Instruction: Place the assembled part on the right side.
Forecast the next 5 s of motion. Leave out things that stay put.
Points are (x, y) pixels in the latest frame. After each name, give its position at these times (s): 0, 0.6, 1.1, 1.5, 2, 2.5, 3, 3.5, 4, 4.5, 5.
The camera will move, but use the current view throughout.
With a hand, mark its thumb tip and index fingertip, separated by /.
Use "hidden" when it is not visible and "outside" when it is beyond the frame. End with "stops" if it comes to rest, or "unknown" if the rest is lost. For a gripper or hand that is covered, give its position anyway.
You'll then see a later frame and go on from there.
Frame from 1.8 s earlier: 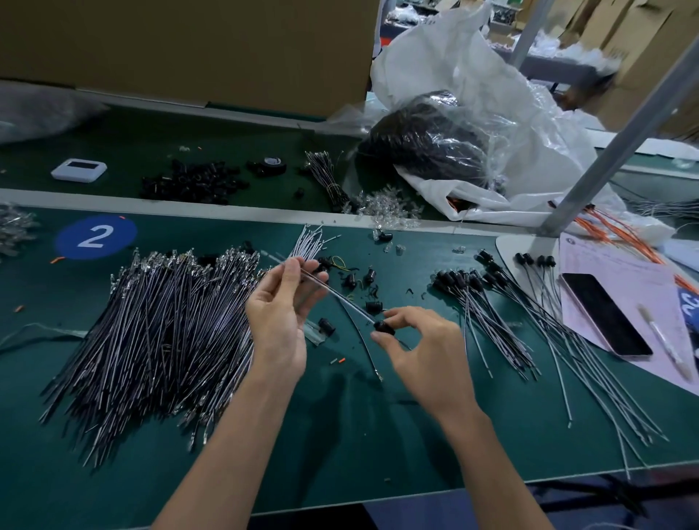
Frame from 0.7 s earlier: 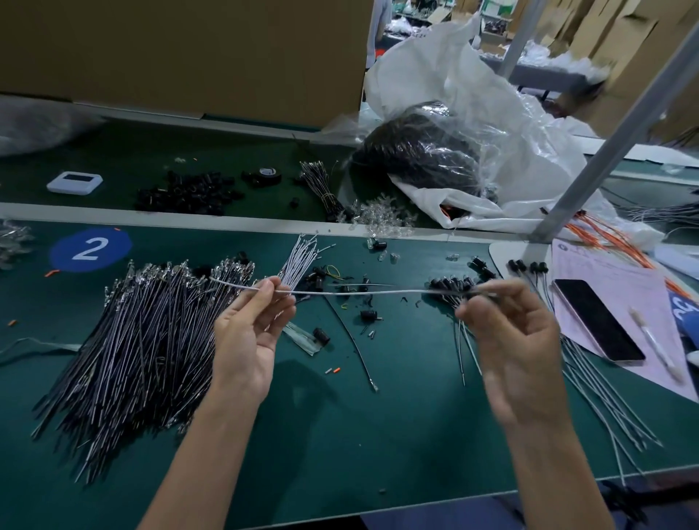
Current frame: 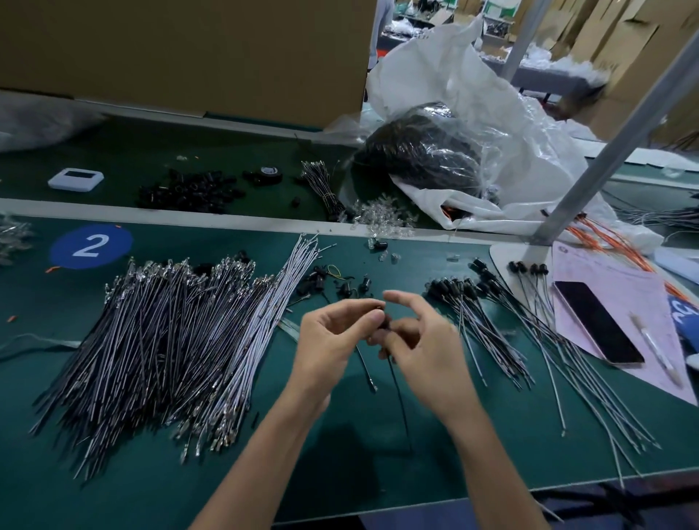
black socket with two wires: (384, 323) (363, 318) (358, 320) (359, 321) (355, 320) stops
left hand: (381, 314)/(385, 305) (362, 314)/(362, 302) (349, 306)/(354, 299) (353, 308)/(354, 304) (348, 308)/(348, 301) (347, 308)/(347, 301) (350, 310)/(348, 304) (348, 309)/(346, 303) (344, 307)/(344, 300) (348, 308)/(345, 304) (347, 308)/(347, 306)
right hand: (374, 331)/(380, 297) (364, 329)/(355, 339) (362, 331)/(350, 334) (365, 331)/(351, 335) (359, 330)/(358, 332) (362, 327)/(357, 332) (361, 330)/(358, 332) (360, 328)/(356, 328) (360, 327)/(357, 328) (356, 328)/(348, 324) (353, 326)/(346, 314)

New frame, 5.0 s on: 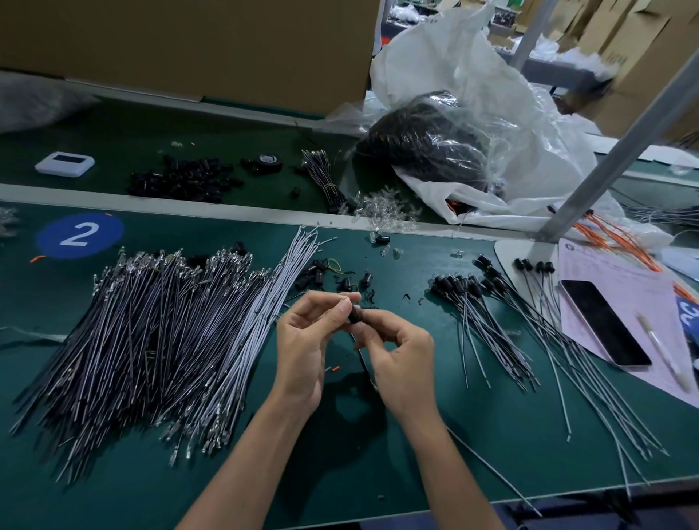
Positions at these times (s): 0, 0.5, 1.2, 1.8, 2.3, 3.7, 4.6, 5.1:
black socket with two wires: (355, 314) (365, 305) (357, 299) (363, 303) (365, 305) (353, 303) (342, 282) (355, 292)
left hand: (348, 306)/(348, 304) (380, 321)/(374, 299) (368, 313)/(369, 294) (370, 317)/(373, 294) (373, 319)/(376, 296) (367, 316)/(369, 307) (343, 293)/(352, 292) (359, 301)/(355, 287)
right hand: (353, 325)/(347, 312) (369, 322)/(361, 319) (360, 325)/(351, 324) (357, 324)/(354, 321) (358, 321)/(355, 318) (357, 344)/(353, 342) (404, 260)/(400, 253) (364, 283)/(362, 282)

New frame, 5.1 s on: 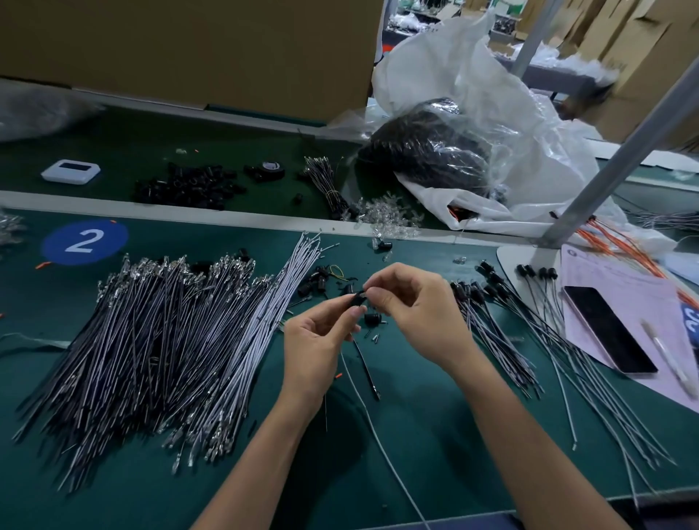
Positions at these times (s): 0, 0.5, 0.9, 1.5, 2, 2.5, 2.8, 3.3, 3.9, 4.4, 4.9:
black socket with two wires: (358, 299) (360, 305) (368, 311) (366, 307) (362, 309) (359, 307) (359, 299) (356, 302) (357, 301) (372, 310) (376, 315)
small clear bulb: hidden hidden hidden hidden hidden hidden (387, 281) (371, 299) (366, 297) (384, 304) (386, 309)
left hand: (362, 308)/(358, 294) (360, 314)/(360, 300) (364, 318)/(367, 316) (361, 316)/(365, 316) (361, 318)/(363, 317) (357, 315)/(360, 312) (357, 309)/(361, 296) (356, 308)/(361, 287) (362, 311)/(359, 288) (371, 322)/(370, 310) (373, 323)/(377, 320)
right hand: (367, 291)/(365, 289) (366, 293)/(369, 295) (370, 295)/(377, 302) (372, 286)/(377, 297) (367, 287)/(373, 299) (360, 289)/(367, 299) (389, 281)/(390, 270) (377, 304)/(369, 290) (372, 299)/(366, 291) (388, 307)/(377, 299) (392, 310)/(382, 303)

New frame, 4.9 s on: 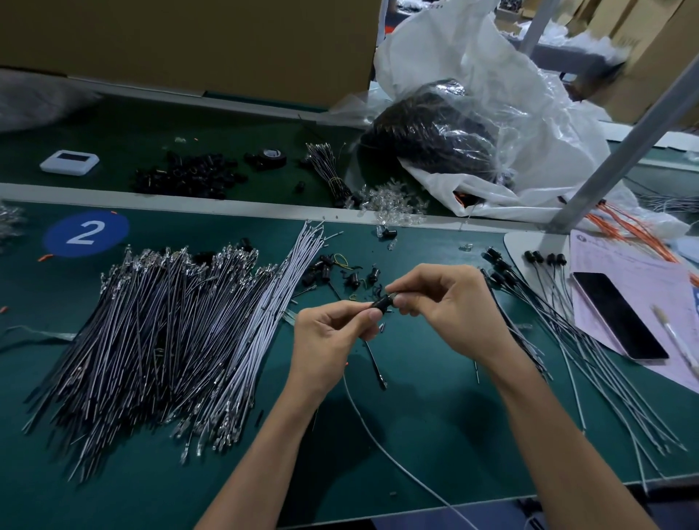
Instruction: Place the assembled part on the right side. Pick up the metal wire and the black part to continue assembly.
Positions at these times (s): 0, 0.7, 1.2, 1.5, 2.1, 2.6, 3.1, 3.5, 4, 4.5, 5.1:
black socket with two wires: (382, 304) (382, 301) (377, 304) (380, 307) (527, 277) (565, 259) stops
short black wire: (366, 344) (366, 344) (366, 344) (366, 344) (366, 344) (366, 344) (366, 344) (364, 316) (403, 317) (394, 288) (399, 291)
long white wire: hidden hidden hidden hidden hidden hidden hidden hidden hidden (298, 286) (380, 340)
left hand: (379, 312)/(383, 309) (381, 310)/(380, 311) (371, 309)/(375, 310) (374, 312)/(380, 313) (354, 282)/(391, 297) (292, 274)/(338, 292) (278, 273)/(322, 290) (299, 279)/(308, 277) (293, 299)/(280, 308) (305, 285)/(305, 286) (380, 337)/(387, 347)
right hand: (398, 298)/(388, 291) (392, 294)/(390, 289) (388, 301)/(383, 296) (387, 307)/(380, 297) (538, 255)/(524, 261) (567, 236)/(569, 237) (357, 321)/(373, 321) (368, 309)/(370, 311) (409, 330)/(400, 319) (382, 308)/(384, 312) (378, 249)/(368, 255)

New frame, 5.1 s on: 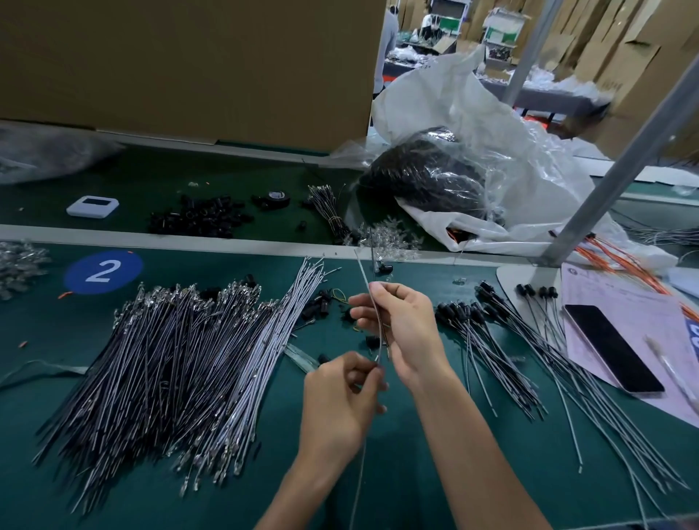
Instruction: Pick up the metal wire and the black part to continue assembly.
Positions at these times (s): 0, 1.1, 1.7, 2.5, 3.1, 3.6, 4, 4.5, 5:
short black wire: (381, 326) (425, 337) (417, 345) (400, 340) (401, 343) (407, 340) stops
long white wire: (374, 372) (435, 349) (430, 357) (416, 354) (417, 356) (422, 356) stops
black plastic socket: (348, 315) hidden hidden (343, 319) (349, 323) (353, 324) (356, 328) (354, 328) (347, 321)
left hand: (374, 369)/(379, 378) (361, 312)/(356, 288) (345, 302)/(360, 298) (334, 314)/(338, 303) (347, 322)/(355, 311) (358, 321)/(362, 309) (359, 326)/(365, 323) (356, 322)/(364, 324) (351, 327)/(354, 305)
right hand: (370, 284)/(361, 291) (429, 349)/(422, 344) (423, 353)/(418, 350) (406, 345)/(401, 346) (407, 348)/(404, 347) (415, 346)/(411, 345) stops

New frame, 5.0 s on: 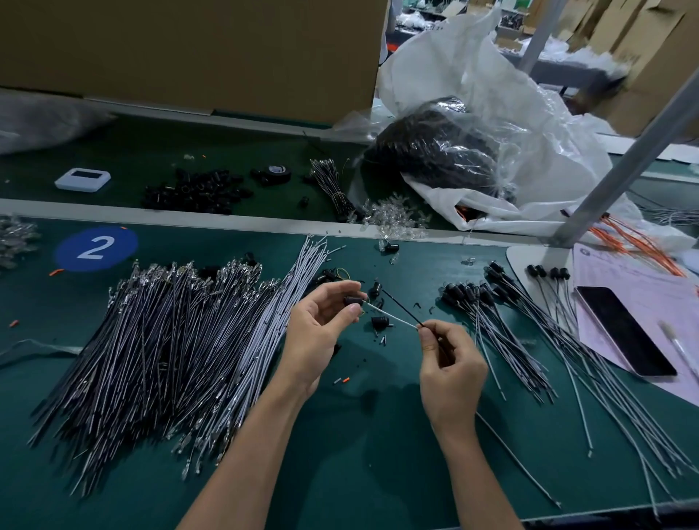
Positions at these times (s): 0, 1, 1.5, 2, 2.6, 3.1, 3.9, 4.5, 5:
short black wire: (421, 325) (417, 325) (408, 325) (429, 326) (428, 329) (420, 326) (418, 323) (406, 327) (380, 304)
long white wire: (433, 340) (429, 342) (424, 346) (440, 357) (439, 360) (438, 349) (436, 350) (428, 353) (422, 322)
black plastic socket: (353, 302) (366, 309) (385, 324) (374, 308) (374, 309) (375, 311) (381, 320) (382, 321) (433, 323)
left hand: (357, 308)/(360, 286) (372, 318)/(371, 299) (385, 328)/(385, 311) (366, 308)/(371, 302) (367, 305)/(372, 299) (375, 314)/(376, 305) (382, 322)/(381, 309) (374, 312)/(387, 316) (319, 280)/(330, 286)
right hand: (422, 329)/(419, 327) (417, 328)/(415, 328) (408, 329)/(405, 329) (440, 335)/(438, 323) (439, 335)/(436, 324) (426, 331)/(424, 321) (422, 326)/(420, 317) (384, 326)/(383, 314) (428, 331)/(431, 318)

